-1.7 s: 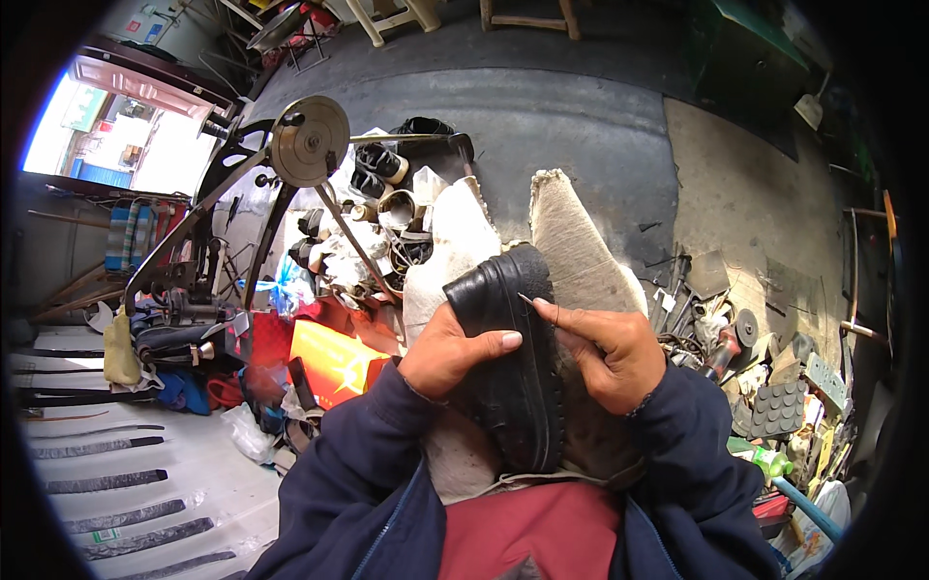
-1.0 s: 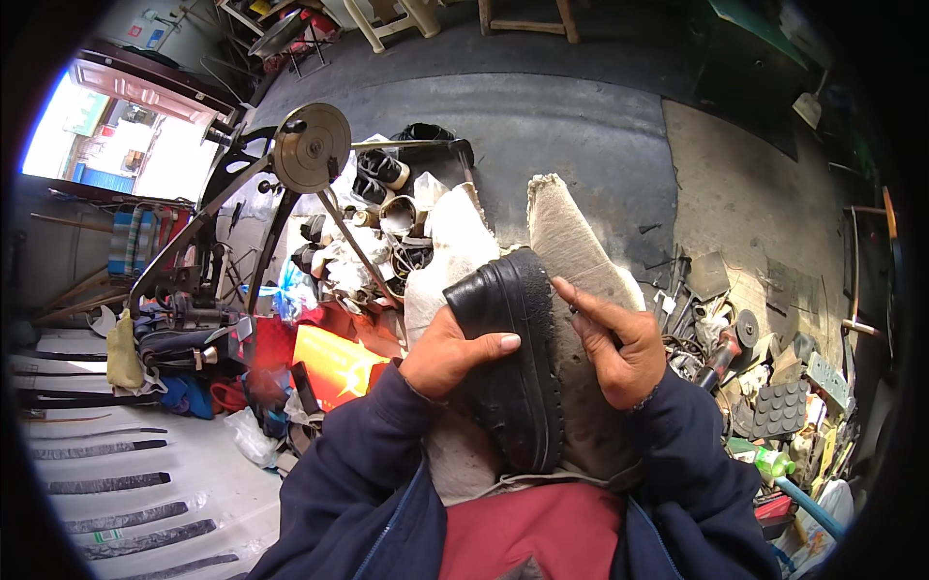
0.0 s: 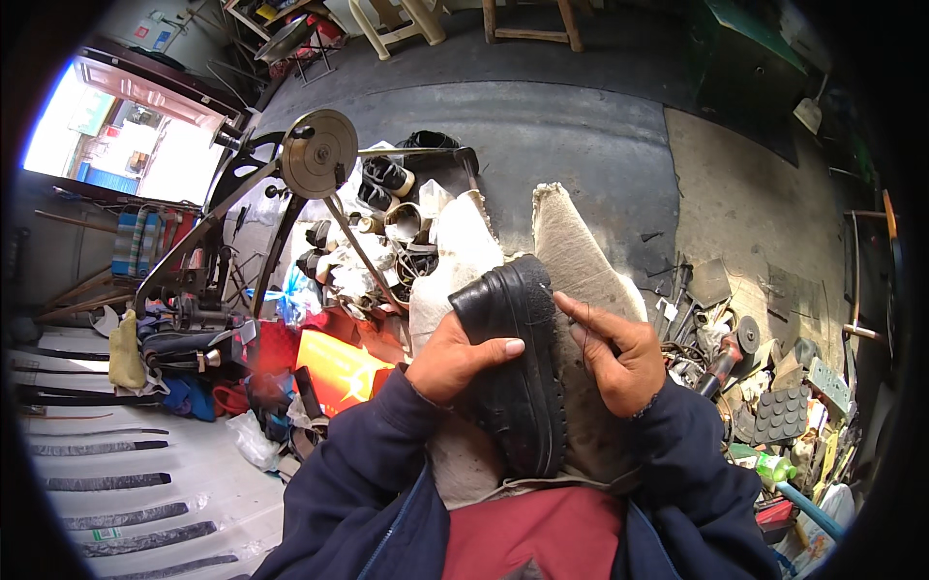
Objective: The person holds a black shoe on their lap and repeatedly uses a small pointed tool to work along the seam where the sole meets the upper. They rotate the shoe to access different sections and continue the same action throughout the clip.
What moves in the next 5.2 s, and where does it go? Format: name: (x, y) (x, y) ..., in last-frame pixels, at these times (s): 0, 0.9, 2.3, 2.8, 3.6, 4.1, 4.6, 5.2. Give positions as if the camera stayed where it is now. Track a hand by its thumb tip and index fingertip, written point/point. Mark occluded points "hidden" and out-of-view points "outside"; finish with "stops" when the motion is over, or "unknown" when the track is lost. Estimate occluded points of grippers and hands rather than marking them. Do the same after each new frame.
black leather shoe: (517, 364) (517, 362) (521, 362) (543, 310) (530, 328) (522, 339) (535, 321) (531, 332)
small pointed awl: (569, 313) (577, 353) (558, 346) hidden hidden hidden hidden hidden
left hand: (522, 346)/(527, 299) (525, 341)/(527, 302) (528, 366)/(542, 306) (549, 346)/(551, 320) (508, 341)/(505, 331) (492, 338)/(488, 324) (514, 334)/(520, 322) (530, 365)/(510, 362)
right hand: (582, 333)/(561, 299) (599, 377)/(582, 335) (584, 352)/(555, 341) (568, 338)/(552, 331) (573, 349)/(564, 335) (573, 347)/(566, 333) (569, 337)/(567, 323) (561, 330)/(577, 317)

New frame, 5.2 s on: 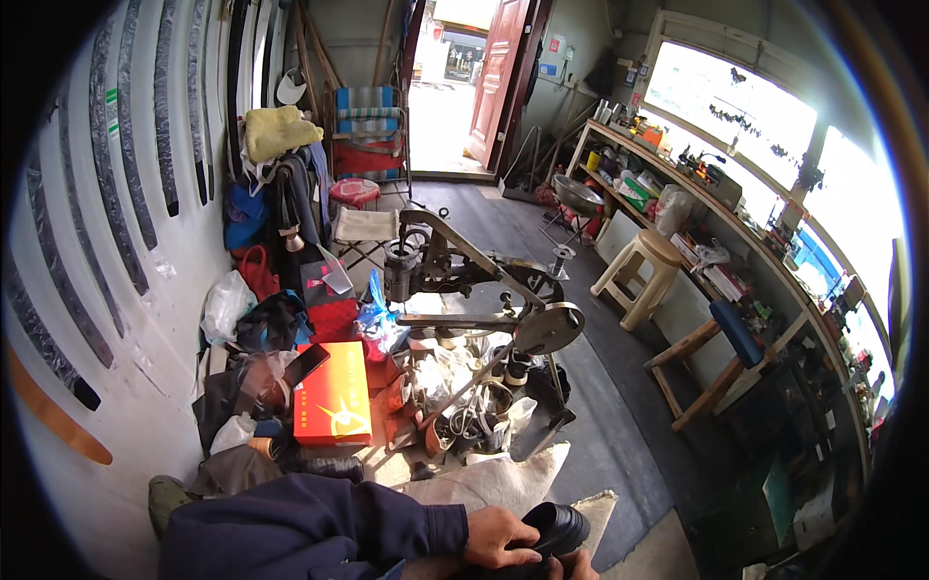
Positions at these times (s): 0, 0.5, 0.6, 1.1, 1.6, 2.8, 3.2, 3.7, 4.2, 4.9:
black leather shoe: (540, 545) (543, 544) (544, 545) (541, 548) (540, 549) (527, 553) (524, 551) (520, 549) stops
left hand: (536, 560)/(518, 548) (534, 556)/(521, 548) (534, 555)/(521, 548) (539, 554)/(530, 542) (544, 544)/(538, 534) (537, 507)/(524, 514) (535, 557)/(547, 529) (534, 553)/(542, 525) (535, 554)/(558, 545) (542, 537)/(546, 534)
right hand: (546, 558)/(558, 560) (537, 557)/(561, 564) (538, 559)/(562, 569) outside/(573, 567) (608, 579)/outside (539, 562)/(558, 557) (549, 567)/(533, 568) (556, 570)/(546, 565) (552, 572)/(541, 566) (549, 571)/(556, 565)

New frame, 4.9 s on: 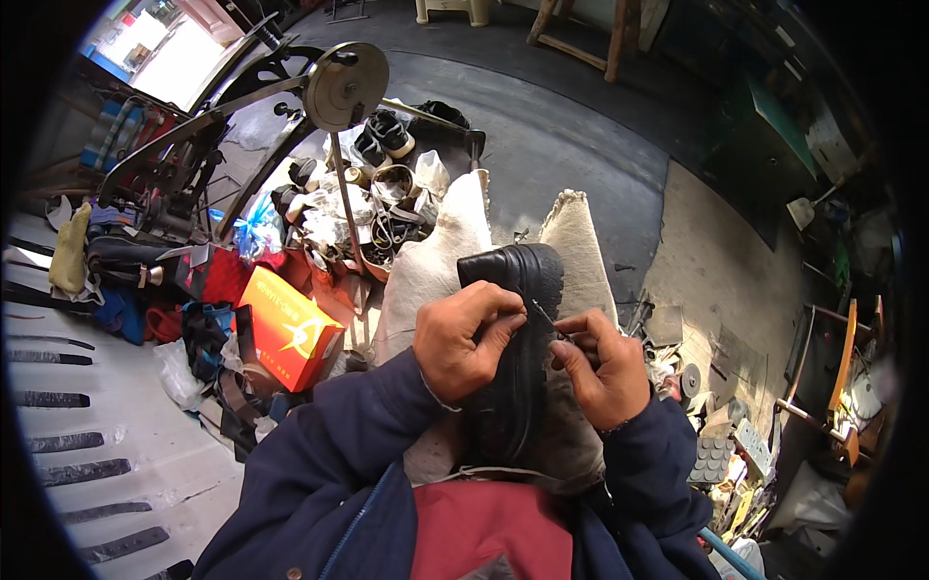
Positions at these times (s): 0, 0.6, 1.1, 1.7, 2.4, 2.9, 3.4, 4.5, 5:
small pointed awl: (556, 328) (725, 350) (628, 350) (556, 363) (544, 371) hidden hidden (540, 331) (534, 332)
thin black thread: (531, 315) (559, 309) (563, 351) (564, 314) (572, 322) stops
left hand: (513, 316)/(515, 310) (514, 313)/(514, 306) (333, 269)/(360, 283) (263, 210)/(285, 226) (282, 250)/(285, 267) (388, 322)/(359, 284) (522, 358)/(524, 301) (519, 333)/(527, 295) (517, 338)/(526, 290)
right hand: (560, 351)/(564, 337) (742, 325)/(733, 302) (600, 349)/(595, 356) (524, 357)/(547, 364) (514, 355)/(537, 364) (592, 332)/(593, 336) (653, 362)/(656, 329) (561, 364)/(542, 324) (552, 361)/(542, 329)

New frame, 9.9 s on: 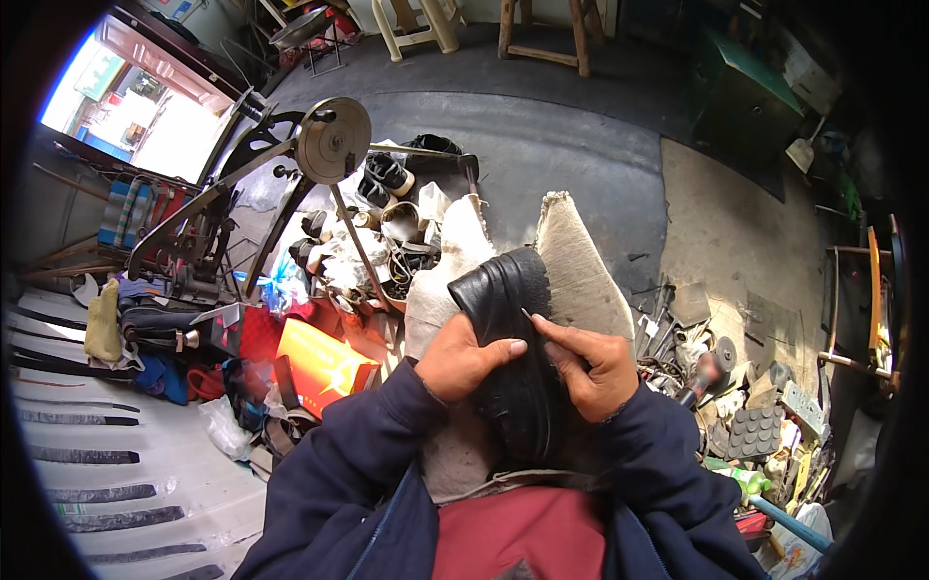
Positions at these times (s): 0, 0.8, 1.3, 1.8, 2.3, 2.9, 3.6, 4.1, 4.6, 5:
black leather shoe: (512, 358) (514, 361) (525, 355) (532, 313) (533, 309) (532, 314) (550, 358) stops
small pointed awl: (540, 328) (550, 337) (592, 301) (577, 279) (585, 280) (579, 283) (608, 294) stops
left hand: (522, 347)/(529, 309) (525, 347)/(532, 312) (536, 350)/(531, 321) (551, 344)/(526, 336) (549, 343)/(517, 340) (546, 344)/(517, 337) (547, 345)/(529, 323) (546, 350)/(530, 329) stops
right hand: (556, 350)/(539, 319) (567, 355)/(547, 330) (557, 318)/(580, 310) (537, 307)/(571, 298) (553, 310)/(568, 289) (550, 313)/(566, 287) (574, 306)/(587, 294) stops

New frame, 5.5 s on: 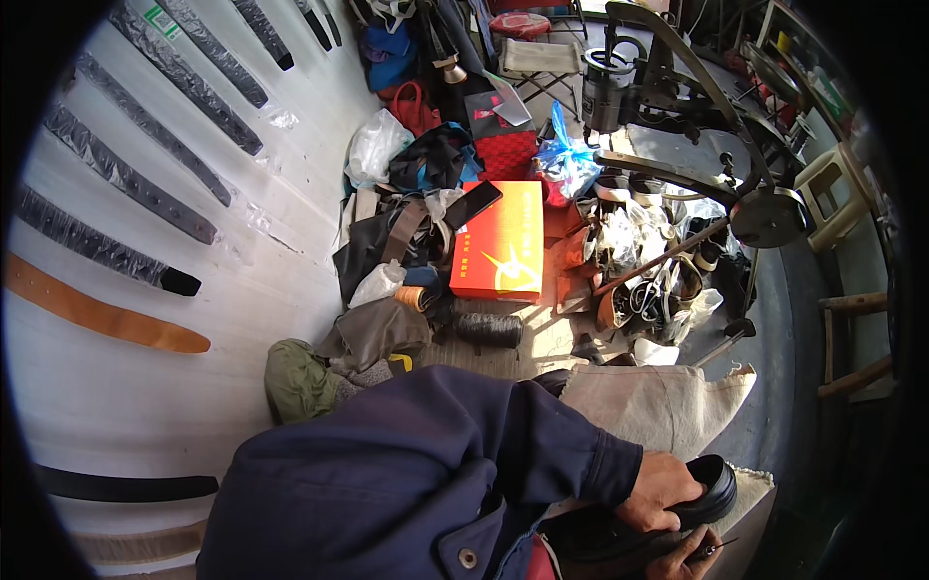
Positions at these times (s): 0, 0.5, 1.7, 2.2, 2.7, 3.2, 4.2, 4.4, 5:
black leather shoe: (646, 521) (646, 520) (658, 508) (658, 508) (659, 505) (658, 503) (648, 499) (652, 501) (642, 500)
small pointed awl: (707, 551) (707, 552) (689, 547) (700, 545) (649, 534) (649, 530) (656, 531) stops
left hand: (670, 527)/(675, 501) (668, 527)/(675, 499) (655, 518)/(676, 493) (657, 521)/(686, 496) (658, 513)/(682, 500) (657, 511)/(683, 499) (637, 509)/(669, 495) (650, 515)/(679, 499) (637, 507)/(666, 493)
right hand: (702, 527)/(700, 529) (703, 526)/(701, 528) (686, 525)/(688, 529) (684, 548)/(712, 538) (624, 551)/(660, 535) (626, 549)/(658, 530) (650, 546)/(660, 527) (650, 544)/(661, 528) (653, 534)/(663, 525)

